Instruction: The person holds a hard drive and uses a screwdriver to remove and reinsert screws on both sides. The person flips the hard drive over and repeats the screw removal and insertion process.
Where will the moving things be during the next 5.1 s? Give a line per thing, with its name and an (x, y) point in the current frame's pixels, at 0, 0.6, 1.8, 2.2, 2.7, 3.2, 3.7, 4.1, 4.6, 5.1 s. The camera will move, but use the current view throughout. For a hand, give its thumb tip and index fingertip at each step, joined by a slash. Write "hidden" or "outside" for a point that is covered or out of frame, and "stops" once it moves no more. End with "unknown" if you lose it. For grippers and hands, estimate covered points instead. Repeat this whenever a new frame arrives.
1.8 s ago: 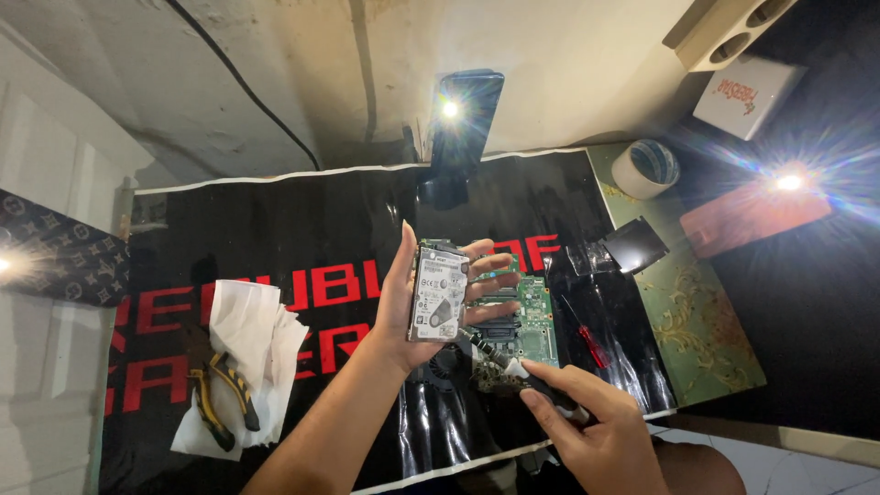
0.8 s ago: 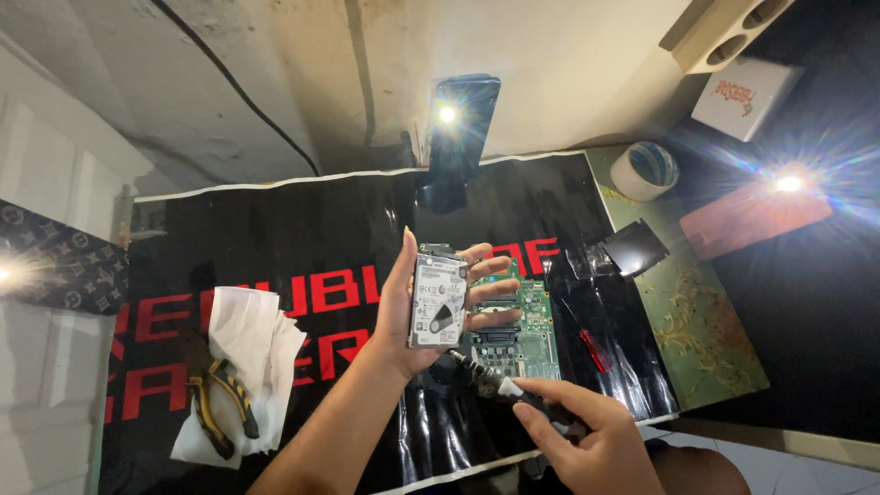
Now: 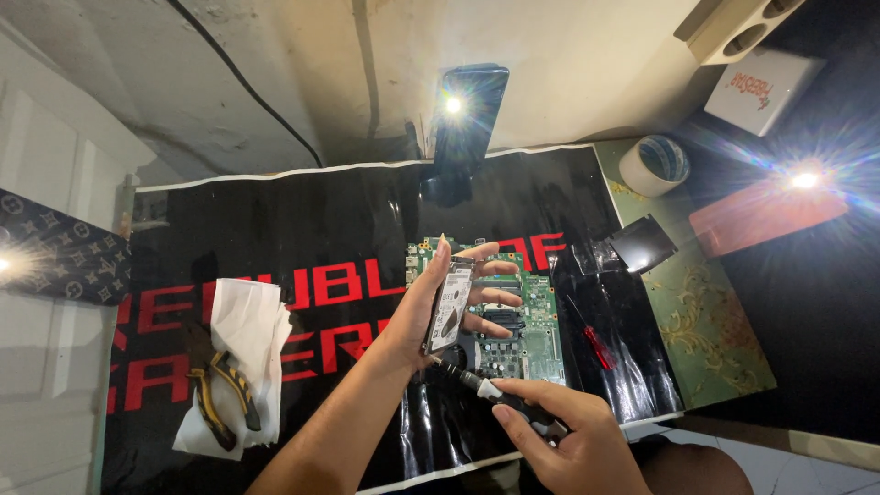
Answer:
silver laptop hard drive: (450, 304) (450, 306) (455, 309) (455, 308) (455, 307) (452, 305) (430, 291) (430, 291) (431, 290) (443, 291)
black and white screwdriver: (500, 396) (500, 396) (512, 388) (513, 386) (515, 381) (512, 382) (627, 323) stops
left hand: (444, 243)/(502, 245) (449, 244)/(502, 246) (458, 254)/(495, 249) (455, 254)/(494, 244) (454, 251)/(493, 243) (448, 248)/(489, 237) (396, 232)/(466, 223) (390, 231)/(464, 222) (393, 230)/(466, 223) (394, 233)/(479, 231)
right hand: (500, 415)/(494, 387) (500, 415)/(494, 386) (509, 409)/(506, 377) (509, 381)/(525, 430) (506, 398)/(520, 393) (505, 389)/(514, 406) (627, 333)/(635, 324) (629, 332)/(642, 322) (673, 269)/(687, 255) (592, 353)/(603, 336)

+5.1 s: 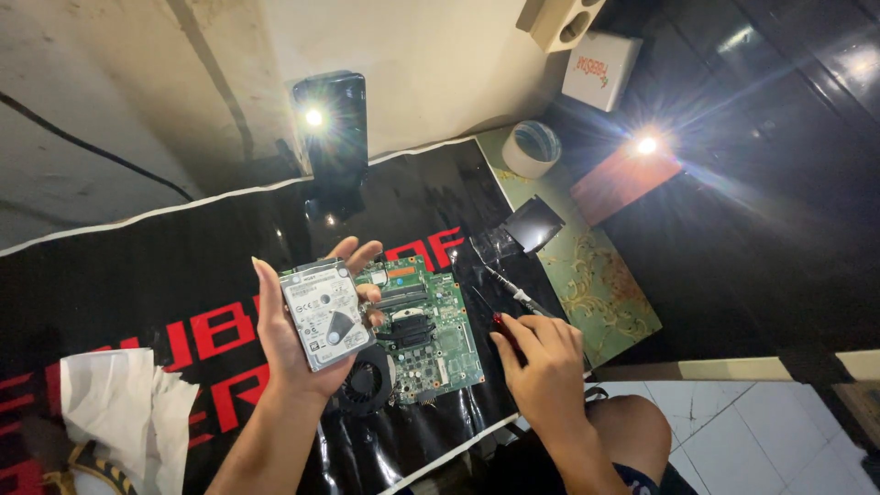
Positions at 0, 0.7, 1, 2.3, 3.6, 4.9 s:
silver laptop hard drive: (326, 313) (354, 331) (364, 342) (371, 346) (369, 343) (358, 329)
small red screwdriver: (498, 320) (415, 351) (420, 335) (443, 332) (429, 314) (432, 297)
left hand: (256, 263)/(355, 243) (307, 270)/(409, 281) (342, 278)/(426, 300) (368, 284)/(427, 308) (342, 277)/(416, 285) (329, 272)/(398, 274)
right hand: (496, 338)/(503, 318) (426, 381)/(408, 352) (409, 354)/(394, 325) (434, 335)/(429, 355) (417, 317)/(430, 351) (407, 302)/(405, 300)

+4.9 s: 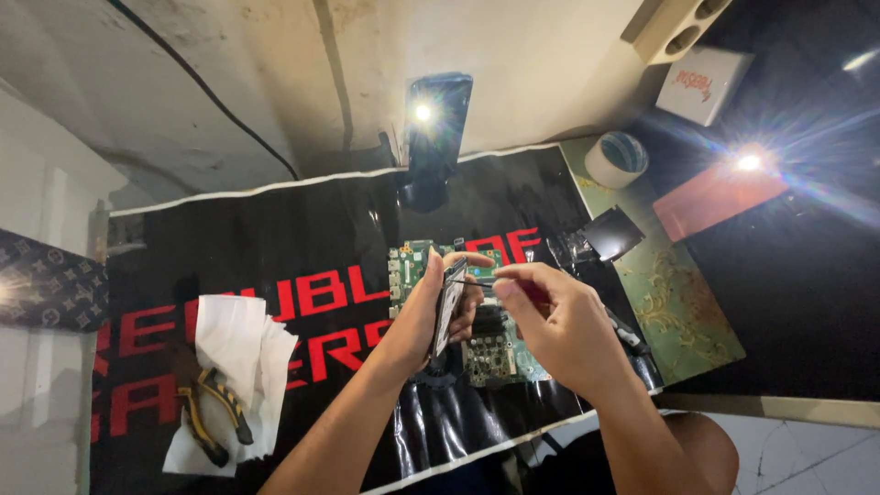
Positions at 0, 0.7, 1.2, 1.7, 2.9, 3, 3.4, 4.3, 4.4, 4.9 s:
silver laptop hard drive: (448, 307) (438, 295) (418, 283) (438, 294) (410, 261) (409, 261) (411, 259) (420, 266) stops
small red screwdriver: (518, 287) (590, 296) (608, 316) (589, 320) (521, 203) (530, 201) (532, 197) (500, 208) (499, 205) (492, 209)
left hand: (431, 250)/(488, 261) (400, 240)/(482, 250) (368, 231)/(460, 233) (394, 240)/(476, 253) (354, 217)/(448, 206) (354, 215)/(448, 205) (355, 212)/(450, 201) (372, 212)/(457, 222) (371, 210)/(460, 224) (379, 212)/(462, 228)
right hand: (503, 284)/(499, 283) (578, 297)/(578, 284) (609, 320)/(603, 309) (581, 321)/(588, 307) (515, 209)/(543, 166) (522, 206)/(550, 165) (527, 203)/(555, 161) (497, 213)/(520, 173) (496, 212)/(517, 170) (483, 216)/(498, 183)

